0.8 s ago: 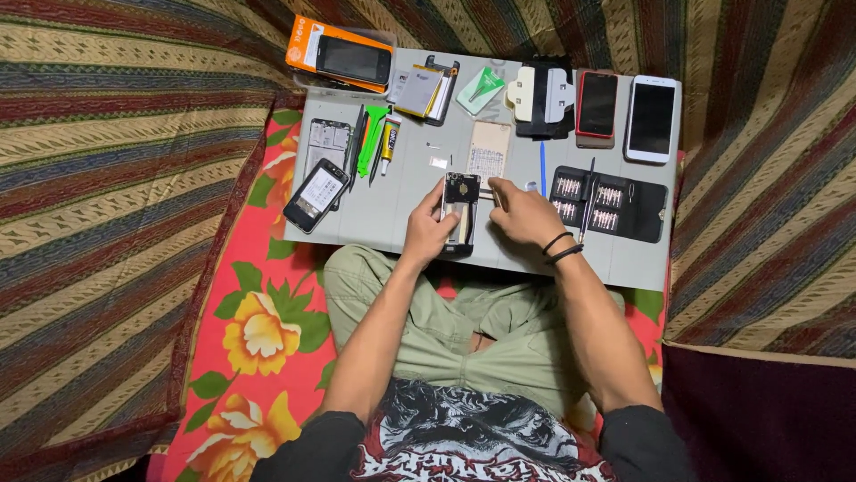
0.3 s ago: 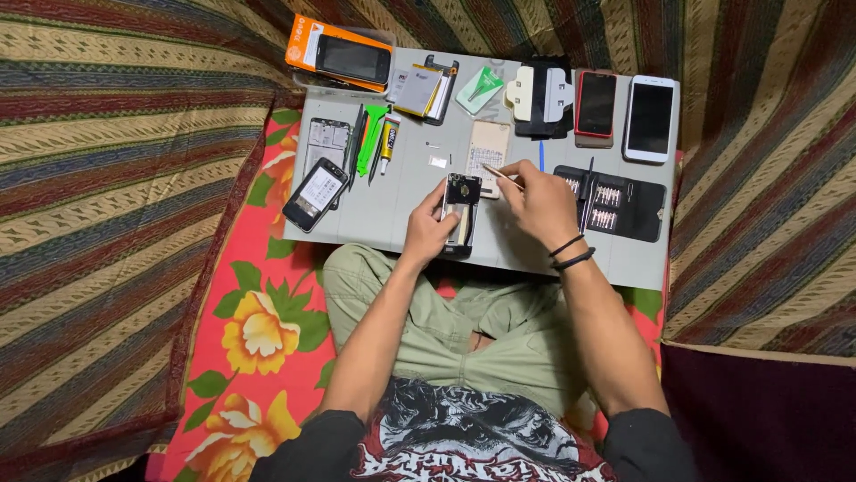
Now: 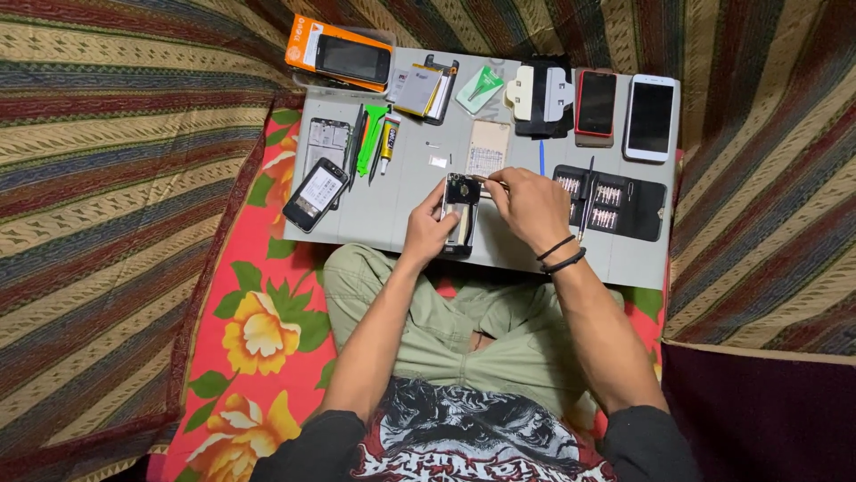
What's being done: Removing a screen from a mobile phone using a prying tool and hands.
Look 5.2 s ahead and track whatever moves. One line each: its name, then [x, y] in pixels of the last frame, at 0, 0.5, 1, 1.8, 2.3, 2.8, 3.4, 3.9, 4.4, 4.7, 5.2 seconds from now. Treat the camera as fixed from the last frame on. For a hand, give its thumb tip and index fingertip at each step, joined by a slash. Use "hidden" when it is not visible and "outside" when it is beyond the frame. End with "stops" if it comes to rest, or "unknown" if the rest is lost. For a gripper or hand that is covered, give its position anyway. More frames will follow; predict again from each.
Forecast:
small metal screwdriver: [494, 182] [494, 184] [490, 185] [481, 185] [472, 180] [470, 172] [473, 172] [475, 172] [478, 174] stops
right hand: [491, 184]/[494, 183] [495, 187]/[500, 189] [489, 186]/[493, 185] [479, 186]/[482, 186] [479, 179]/[489, 186] [465, 175]/[475, 158] [475, 176]/[475, 158] [471, 179]/[477, 159] [477, 179]/[480, 165] [479, 176]/[478, 164] [475, 183]/[476, 177]

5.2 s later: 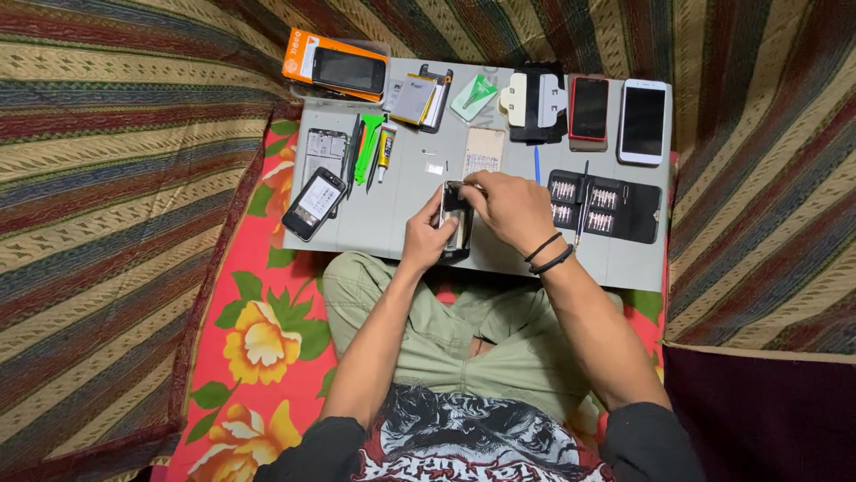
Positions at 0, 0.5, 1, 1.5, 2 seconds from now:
small metal screwdriver: [473, 185] [495, 180] [494, 185] [494, 187] [480, 194]
right hand: [470, 189]/[471, 183] [498, 188]/[495, 180] [502, 194]/[494, 183] [504, 196]/[494, 180] [482, 202]/[483, 195]

